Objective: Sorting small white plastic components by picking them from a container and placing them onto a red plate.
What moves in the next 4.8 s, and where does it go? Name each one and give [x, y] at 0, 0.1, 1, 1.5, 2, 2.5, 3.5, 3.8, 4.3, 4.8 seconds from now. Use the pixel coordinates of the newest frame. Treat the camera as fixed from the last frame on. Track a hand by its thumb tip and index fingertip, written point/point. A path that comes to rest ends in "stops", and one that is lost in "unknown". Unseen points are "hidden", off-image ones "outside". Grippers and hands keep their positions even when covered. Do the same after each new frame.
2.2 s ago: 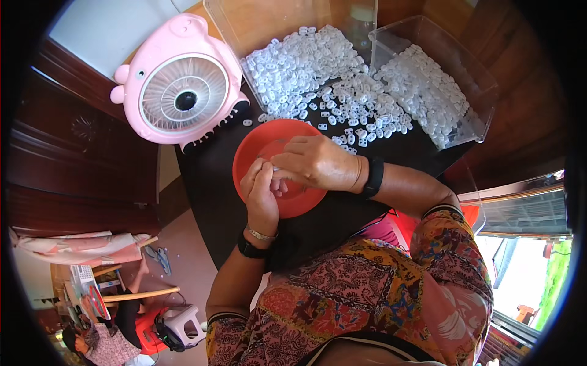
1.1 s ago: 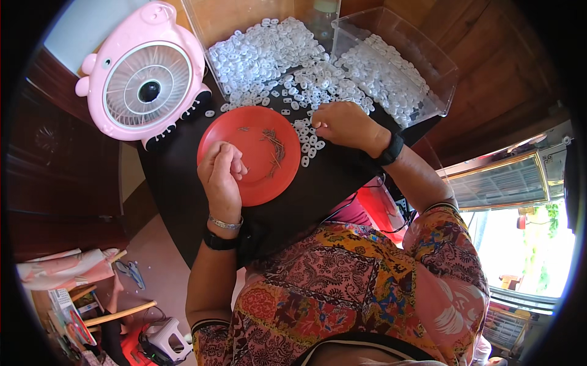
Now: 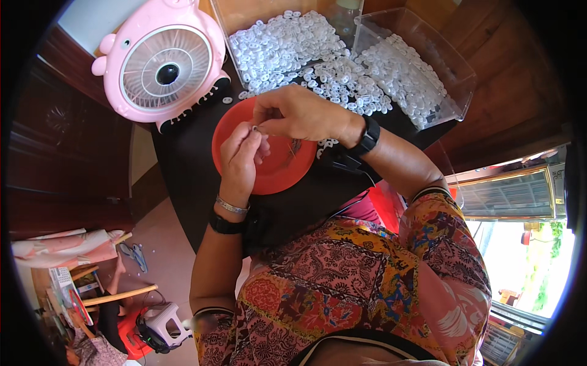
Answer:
white oval plastic base piece: [254, 128] [249, 128] [224, 126] [246, 131] [255, 134] stops
thin metal pin: hidden hidden hidden [258, 117] [256, 116] [257, 131] stops
left hand: [256, 130]/[267, 136] [249, 129]/[259, 135] [222, 127]/[226, 134] [244, 132]/[250, 141] [252, 134]/[258, 142] [258, 136]/[262, 145] [249, 137]/[253, 146] [251, 137]/[257, 146] stops
right hand: [265, 131]/[266, 124] [259, 128]/[258, 122] [268, 158]/[264, 155] [267, 113]/[259, 110] [262, 116]/[260, 120] [257, 127]/[261, 132] [313, 96]/[315, 93] [309, 97]/[307, 91] [271, 125]/[261, 119] [271, 121]/[269, 120]

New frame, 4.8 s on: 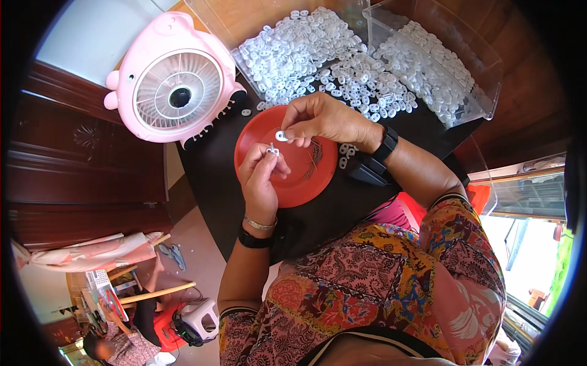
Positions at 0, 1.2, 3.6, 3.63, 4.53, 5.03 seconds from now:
left hand: [268, 152]/[277, 158] [281, 155]/[283, 161] [275, 145]/[290, 151] [276, 145]/[290, 152] [264, 145]/[278, 145] [269, 147]/[281, 149]
right hand: [288, 135]/[287, 134] [288, 147]/[284, 144] [294, 158]/[289, 146] [294, 158]/[289, 147] [373, 60]/[369, 51] [355, 101]/[353, 100]

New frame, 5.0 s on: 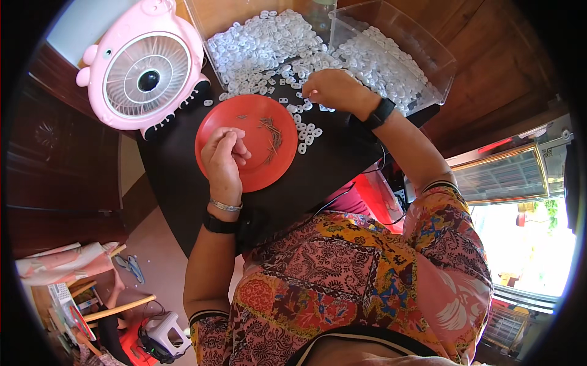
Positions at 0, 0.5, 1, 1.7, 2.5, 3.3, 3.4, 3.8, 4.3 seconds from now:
white oval plastic base piece: hidden hidden [298, 88] [235, 129] [231, 130] [240, 137] [239, 135] [243, 135] [238, 132]
left hand: [229, 132]/[241, 134] [232, 132]/[243, 135] [231, 132]/[242, 135] [229, 130]/[242, 134] [228, 131]/[235, 140] [238, 138]/[244, 144] [237, 137]/[244, 143] [243, 137]/[243, 140] [237, 134]/[242, 141]
right hand: [312, 95]/[310, 94] [310, 96]/[310, 94] [303, 98]/[298, 93] [243, 128]/[240, 126] [261, 124]/[262, 121] [249, 110]/[244, 114] [248, 109]/[245, 115] [241, 119]/[247, 126] [240, 120]/[252, 126]

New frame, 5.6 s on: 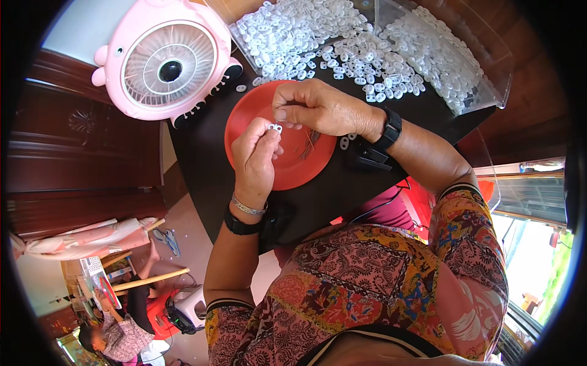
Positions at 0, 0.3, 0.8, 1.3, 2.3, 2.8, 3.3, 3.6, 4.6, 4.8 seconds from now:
right hand: [278, 117]/[283, 119] [279, 118]/[284, 120] [278, 120]/[286, 120] [279, 118]/[287, 119] [281, 110]/[285, 106] [329, 57]/[330, 57] [313, 59]/[315, 55] [288, 91]/[277, 92] [284, 123]/[290, 121] [282, 124]/[289, 122]

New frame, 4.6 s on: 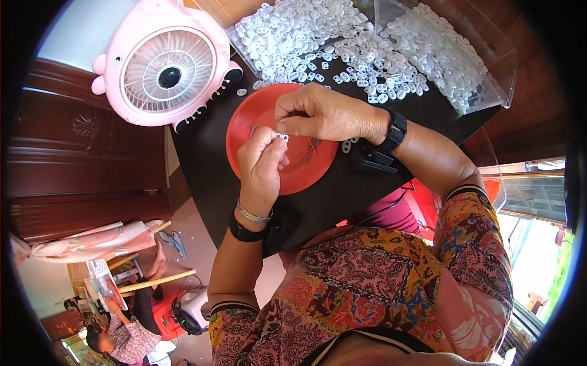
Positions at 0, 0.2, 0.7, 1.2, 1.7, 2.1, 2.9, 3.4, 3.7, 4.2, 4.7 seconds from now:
white oval plastic base piece: [282, 137] [282, 137] [261, 131] [268, 133] [273, 133] [274, 134] [270, 132] [274, 132] [276, 135] [274, 136] [276, 96]
thin metal pin: hidden hidden [260, 125] [270, 126] [273, 129] hidden hidden hidden hidden hidden hidden
white oval plastic cover piece: hidden hidden [277, 117] [276, 115] [274, 122] [273, 128] [269, 126] [274, 129] [276, 133] [274, 134] [276, 94]
left hand: [279, 140]/[281, 151] [280, 139]/[281, 151] [257, 133]/[267, 139] [265, 134]/[272, 145] [270, 134]/[276, 143] [272, 134]/[278, 144] [262, 132]/[277, 130] [264, 130]/[280, 128] [262, 132]/[280, 131] [260, 133]/[275, 138] [252, 134]/[269, 140]
right hand: [283, 129]/[289, 127] [281, 130]/[288, 128] [281, 116]/[269, 116] [278, 113]/[269, 111] [277, 119]/[272, 118] [278, 126]/[273, 125] [281, 141]/[268, 125] [281, 143]/[271, 126] [280, 142]/[278, 134] [277, 152]/[264, 129] [285, 106]/[284, 82]

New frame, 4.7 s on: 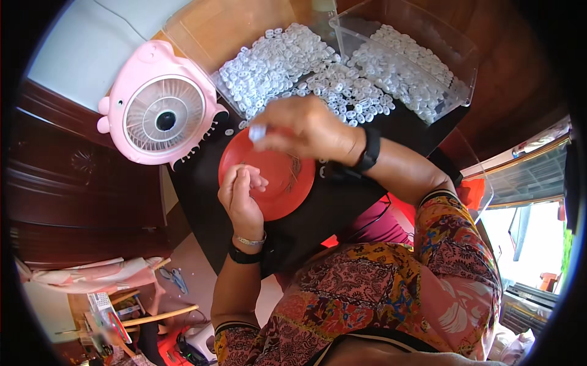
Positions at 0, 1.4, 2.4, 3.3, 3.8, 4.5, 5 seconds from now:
thin metal pin: hidden hidden hidden hidden [261, 150] [261, 161] [258, 160]
left hand: [241, 168]/[255, 172] [248, 164]/[259, 170] [262, 165]/[272, 167] [246, 161]/[258, 167] [251, 163]/[264, 170] [263, 166]/[272, 174] [253, 164]/[265, 170]
right hand: [266, 141]/[262, 121] [302, 99]/[301, 98] [269, 164]/[265, 159] [282, 180]/[275, 176] [265, 146]/[262, 148] [263, 160]/[268, 162] [273, 137]/[276, 133]

